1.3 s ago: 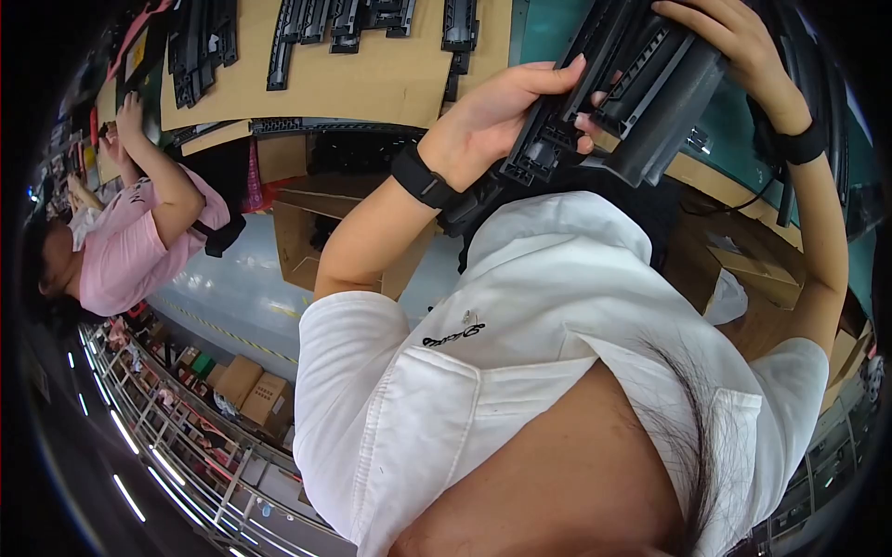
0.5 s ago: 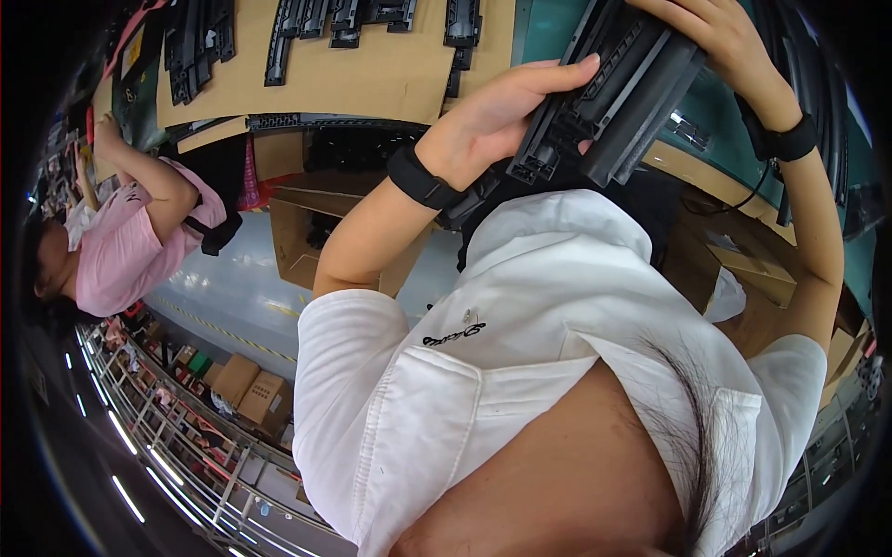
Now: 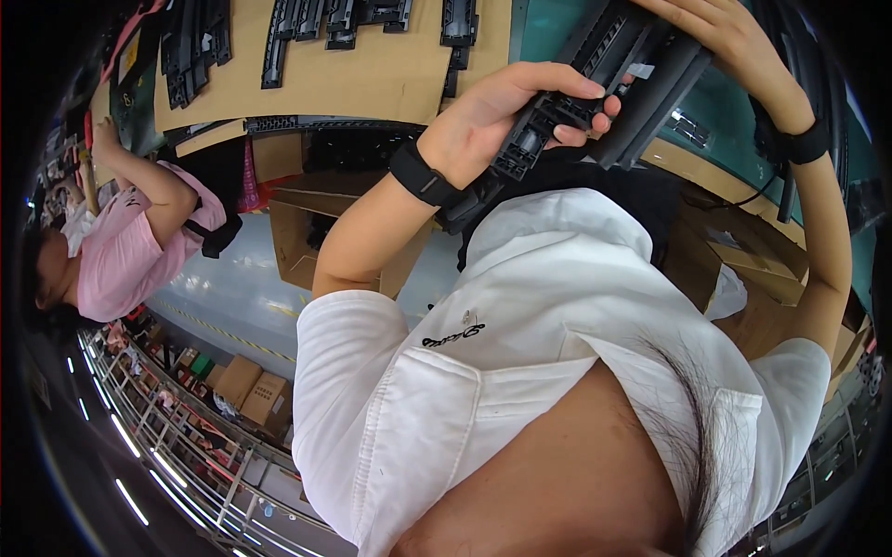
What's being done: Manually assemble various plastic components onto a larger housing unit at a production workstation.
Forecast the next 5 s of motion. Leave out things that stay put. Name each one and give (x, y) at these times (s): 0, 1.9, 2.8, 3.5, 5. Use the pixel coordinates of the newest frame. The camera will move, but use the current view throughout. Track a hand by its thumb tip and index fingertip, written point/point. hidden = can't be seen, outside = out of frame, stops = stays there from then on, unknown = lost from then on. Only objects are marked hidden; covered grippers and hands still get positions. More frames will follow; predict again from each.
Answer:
bunch of black plastic trim pieces: (613, 77) (634, 50) (614, 126) (641, 123) (753, 178)
stack of black plastic trim pieces: hidden (590, 42) (582, 125) (614, 106) (669, 71)
left hand: (594, 76)/(614, 86) (659, 77)/(663, 56) (635, 93)/(649, 100) (679, 133)/(677, 128) (671, 114)/(669, 107)

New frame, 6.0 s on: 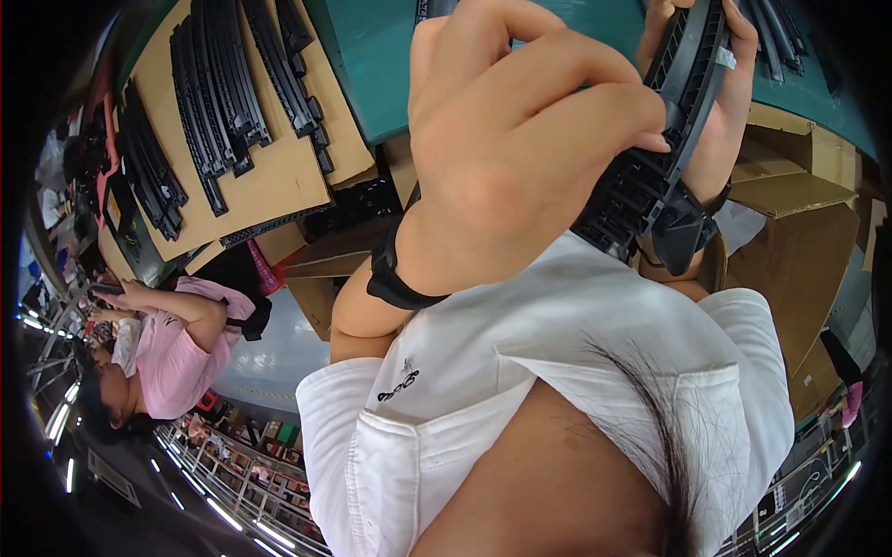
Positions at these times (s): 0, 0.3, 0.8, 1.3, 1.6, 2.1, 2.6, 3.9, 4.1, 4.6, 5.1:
bunch of black plastic trim pieces: (669, 125) (674, 126) (666, 125) (678, 119) (684, 111) (704, 124) (702, 122) (726, 132) (727, 130) (730, 132) (735, 142)
left hand: (587, 121)/(616, 105) (595, 131)/(634, 116) (595, 115)/(614, 121) (659, 127)/(636, 86) (656, 143)/(642, 94) (588, 68)/(582, 38) (583, 57)/(578, 53) (687, 128)/(675, 114) (687, 125)/(674, 111) (691, 127)/(678, 114) (697, 134)/(687, 121)
right hand: (737, 9)/outside (738, 11)/outside (734, 10)/outside (753, 20)/outside (757, 32)/(713, 9) (778, 42)/(748, 21) (778, 42)/(751, 19) unknown

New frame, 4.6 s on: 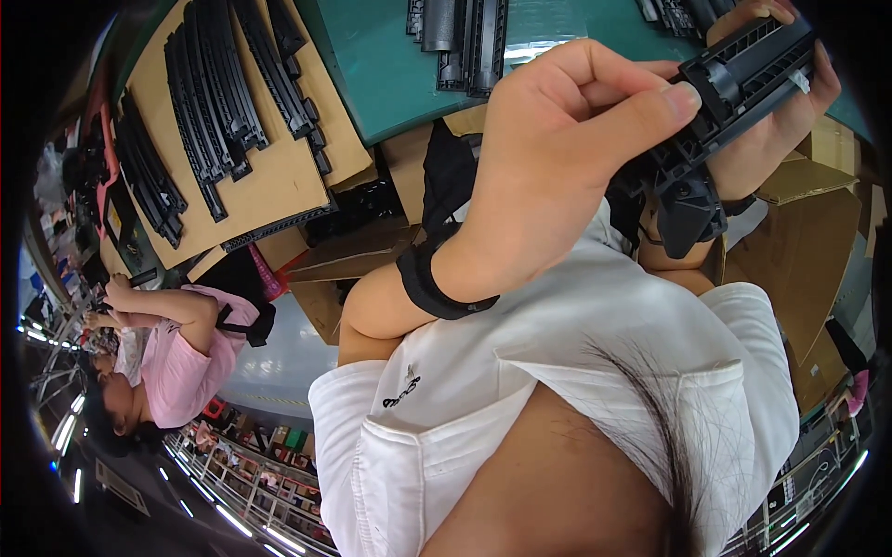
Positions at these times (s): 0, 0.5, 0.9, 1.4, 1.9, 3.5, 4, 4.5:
bunch of black plastic trim pieces: (722, 106) (728, 114) (732, 118) (740, 122) (720, 104) (734, 130) (738, 131) (731, 123)
left hand: (681, 101)/(667, 90) (686, 106)/(676, 95) (696, 119)/(679, 109) (694, 119)/(660, 83) (580, 48)/(580, 38) (686, 127)/(669, 129) (697, 131)/(678, 131) (686, 138)/(642, 91)

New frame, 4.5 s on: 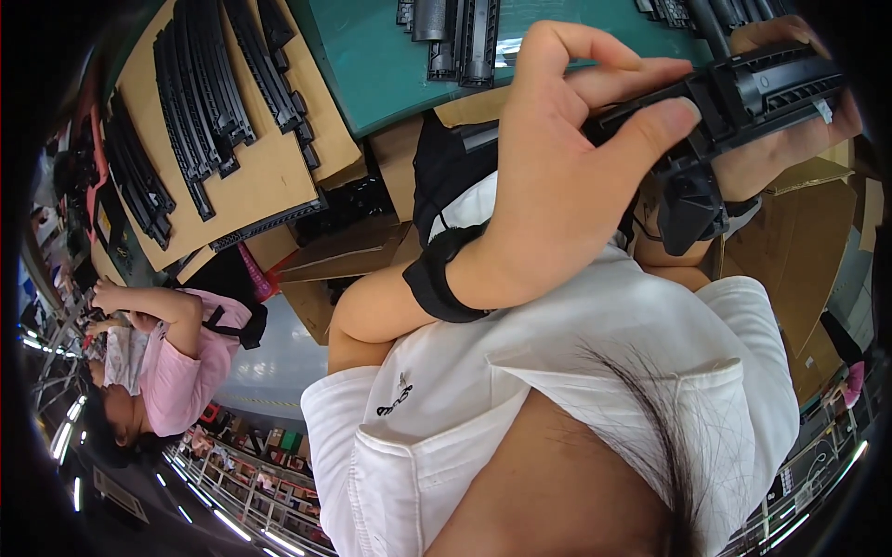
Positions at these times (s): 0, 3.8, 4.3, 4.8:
left hand: (687, 118)/(640, 72) (695, 122)/(664, 114) (664, 111)/(657, 110) (553, 56)/(544, 50)

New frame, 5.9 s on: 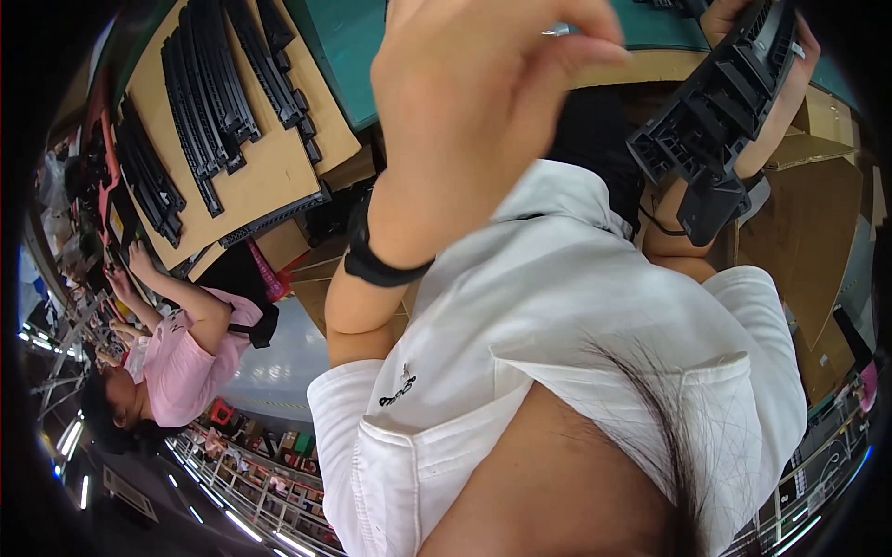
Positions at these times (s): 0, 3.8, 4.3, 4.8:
bunch of black plastic trim pieces: (721, 100) (723, 117) (732, 86) (718, 82)
left hand: (587, 42)/(576, 35) (628, 94)/(591, 34) (656, 131)/(637, 49) (670, 106)/(670, 65)

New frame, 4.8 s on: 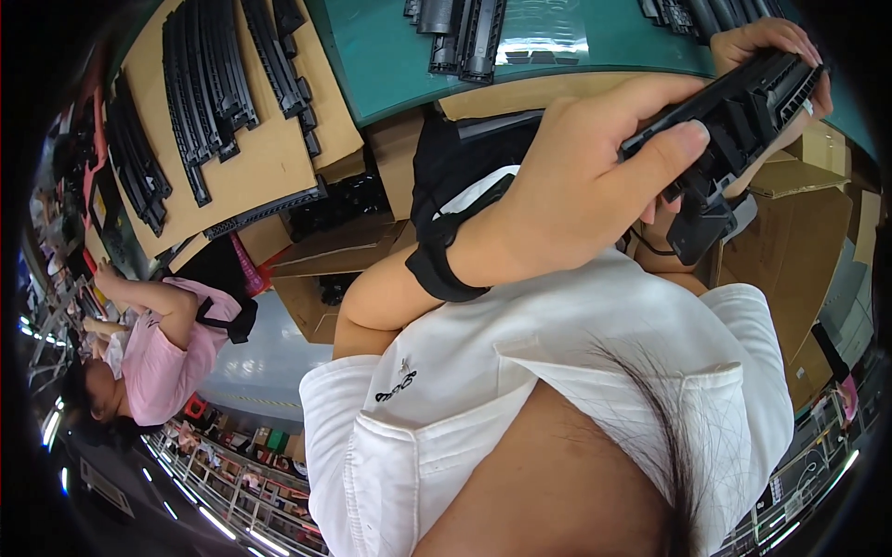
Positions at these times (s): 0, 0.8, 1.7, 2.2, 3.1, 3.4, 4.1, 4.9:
bunch of black plastic trim pieces: (736, 116) hidden (702, 101) (721, 87) (716, 55) (701, 55) (682, 55) (685, 107)
left hand: (698, 137)/(697, 96) (541, 53)/(537, 42) (587, 73)/(576, 63) (724, 223)/(705, 175) (700, 220)/(642, 134) (697, 218)/(639, 132) (682, 218)/(671, 191) (592, 131)/(588, 105)

